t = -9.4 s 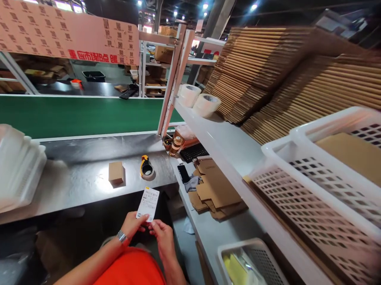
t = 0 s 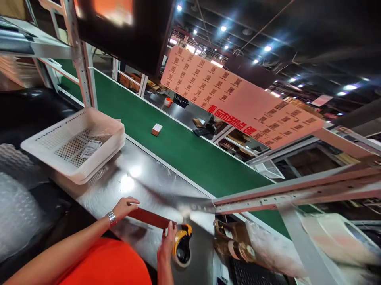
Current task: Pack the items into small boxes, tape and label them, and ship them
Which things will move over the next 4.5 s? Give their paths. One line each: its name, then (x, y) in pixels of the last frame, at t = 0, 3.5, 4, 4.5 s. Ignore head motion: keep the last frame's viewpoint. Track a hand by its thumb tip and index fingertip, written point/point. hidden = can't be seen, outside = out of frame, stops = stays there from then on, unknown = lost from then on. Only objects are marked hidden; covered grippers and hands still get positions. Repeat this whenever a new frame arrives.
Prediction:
yellow tape dispenser: (182, 245) (154, 220) (154, 224) (151, 224)
small brown cardboard box: (150, 218) hidden (142, 226) (139, 225)
right hand: (171, 222)/(171, 219) (164, 218)/(157, 216) (162, 222)/(155, 219) (153, 227)/(152, 220)

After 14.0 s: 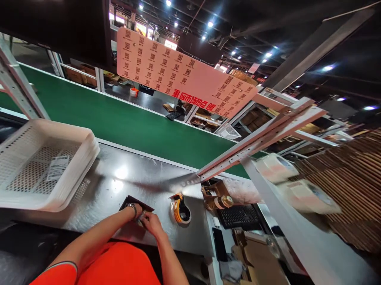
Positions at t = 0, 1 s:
left hand: (138, 220)/(140, 218) (130, 226)/(131, 212)
right hand: (142, 220)/(141, 222) (135, 223)/(133, 224)

